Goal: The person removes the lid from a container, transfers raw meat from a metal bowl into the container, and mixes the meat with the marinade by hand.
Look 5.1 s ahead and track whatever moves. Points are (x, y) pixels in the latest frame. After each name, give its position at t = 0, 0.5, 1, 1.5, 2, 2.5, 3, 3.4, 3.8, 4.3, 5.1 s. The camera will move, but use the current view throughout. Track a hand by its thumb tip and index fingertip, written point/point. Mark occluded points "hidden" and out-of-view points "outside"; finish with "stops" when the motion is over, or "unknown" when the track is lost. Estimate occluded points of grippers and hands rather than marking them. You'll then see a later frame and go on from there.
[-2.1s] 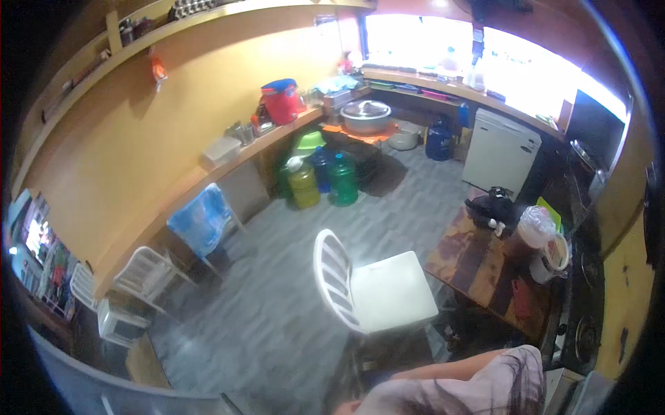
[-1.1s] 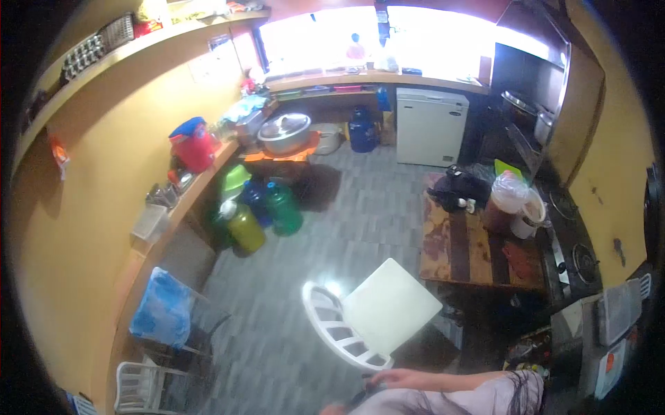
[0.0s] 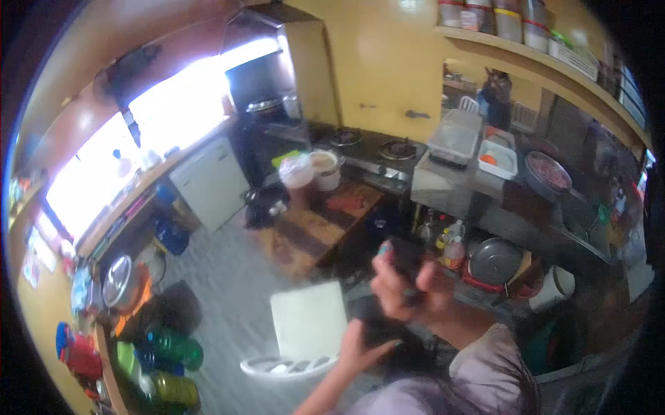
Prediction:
left hand: (394, 342)/(374, 324) (435, 273)/(434, 267) (451, 223)/(447, 223) (444, 175)/(441, 170) (457, 158)/(457, 154) (493, 169)/(492, 164) (503, 158)/(502, 147) (405, 242)/(404, 242) (400, 242)/(399, 244) (395, 232)/(394, 235) (385, 230)/(384, 234)
right hand: (431, 275)/(380, 258) (463, 182)/(441, 169) (577, 109)/(578, 95) (545, 81)/(550, 71) (524, 90)/(524, 79) (496, 149)/(490, 143) (528, 137)/(526, 136) (553, 151)/(557, 148) (548, 194)/(553, 193) (508, 257)/(510, 258) (476, 240)/(475, 243)

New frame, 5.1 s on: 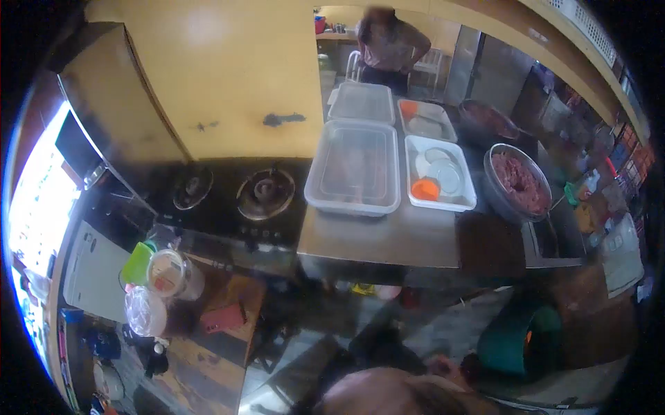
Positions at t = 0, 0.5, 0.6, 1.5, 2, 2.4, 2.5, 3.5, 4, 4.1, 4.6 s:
left hand: (290, 373)/(291, 373) (328, 358)/(331, 357) (343, 351)/(342, 351) (382, 328)/(375, 330) (392, 317)/(386, 321) (412, 297)/(408, 299) (417, 293)/(412, 295) (432, 285)/(421, 284) (439, 292)/(424, 286) (441, 294)/(428, 289) (412, 204)/(403, 194)
right hand: (426, 365)/(425, 365) (429, 305)/(425, 311) (405, 320)/(404, 323) (386, 332)/(384, 328) (398, 319)/(396, 319) (412, 301)/(413, 301) (420, 294)/(419, 295) (427, 286)/(422, 286) (429, 291)/(426, 292) (448, 278)/(446, 278) (541, 208)/(546, 206)

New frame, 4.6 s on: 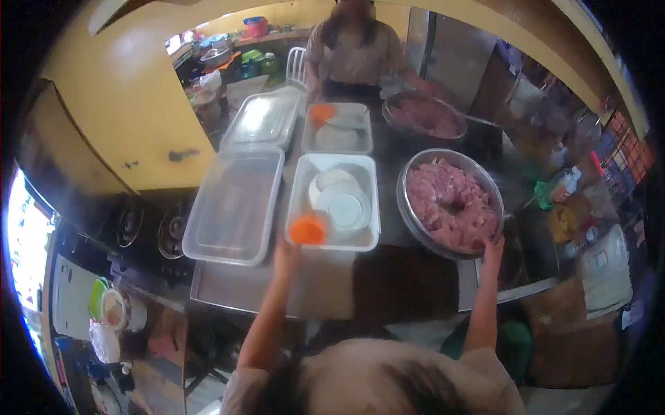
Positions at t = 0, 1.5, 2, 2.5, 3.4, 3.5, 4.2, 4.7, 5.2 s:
clear plastic container lid: (235, 204) (181, 168) (184, 158) (249, 136) (261, 132) stops
metal bowl of raw meat: (451, 203) (451, 203) (451, 203) (451, 203) (450, 203) (450, 204) (463, 192) (453, 203) (462, 205)
left hand: (296, 245)/(287, 233) (151, 202)/(148, 200) (133, 152)/(135, 144) (191, 128)/(192, 125) (400, 182)/(397, 175) (412, 179)/(405, 172) (414, 163)/(410, 159) (409, 181)/(402, 177) (413, 189)/(402, 184)
right hand: (487, 235)/(497, 230) (493, 232)/(501, 226) (496, 231)/(501, 222) (499, 235)/(501, 234) (502, 224)/(502, 217) (500, 217)/(500, 213) (516, 208)/(512, 202) (500, 208)/(498, 208) (518, 221)/(517, 215)

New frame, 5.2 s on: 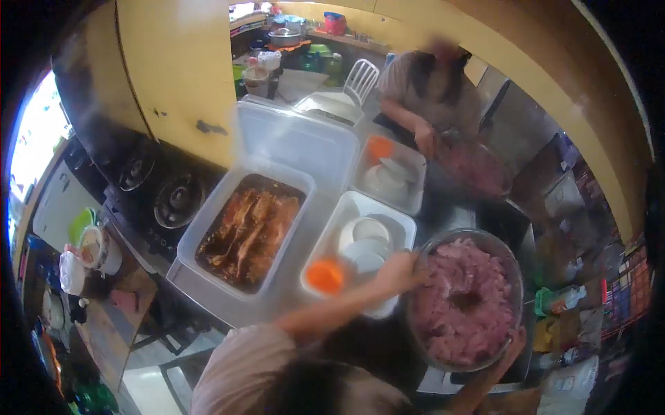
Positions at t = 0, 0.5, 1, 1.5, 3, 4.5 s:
metal bowl of raw meat: (464, 300) (383, 376) (303, 355) (315, 353) (316, 352) (310, 353)
left hand: (426, 273)/(417, 261) (327, 328)/(329, 313) (269, 293)/(271, 282) (296, 335)/(334, 328) (229, 224)/(232, 215) (275, 214)/(272, 196)
right hand: (509, 333)/(510, 327) outside outside outside outside outside

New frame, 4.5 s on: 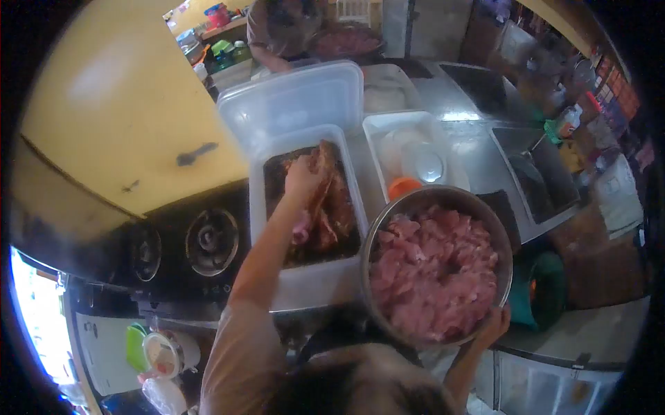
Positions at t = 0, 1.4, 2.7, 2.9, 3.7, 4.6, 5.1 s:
left hand: (326, 171)/(310, 160) (298, 177)/(289, 170) (331, 148)/(321, 151) (326, 214)/(317, 197) (347, 211)/(339, 201) (287, 187)/(295, 174) (406, 284)/(435, 255)

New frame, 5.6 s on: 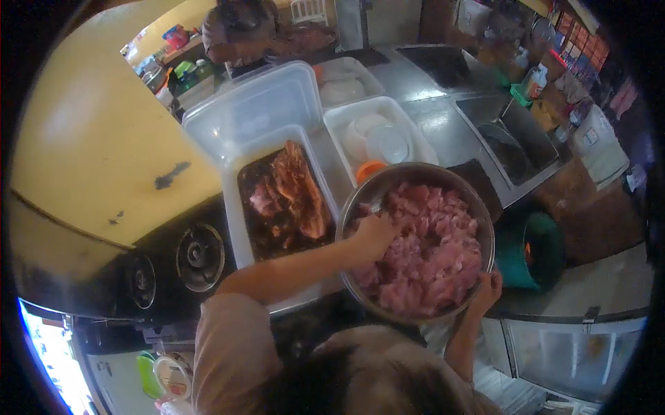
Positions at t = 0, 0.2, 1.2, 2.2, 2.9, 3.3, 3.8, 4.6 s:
left hand: (382, 253)/(404, 221) (380, 247)/(393, 229) (268, 204)/(267, 196) (386, 259)/(405, 248) (273, 222)/(276, 200) (273, 229)/(281, 203) (371, 269)/(404, 250) (384, 256)/(392, 222)

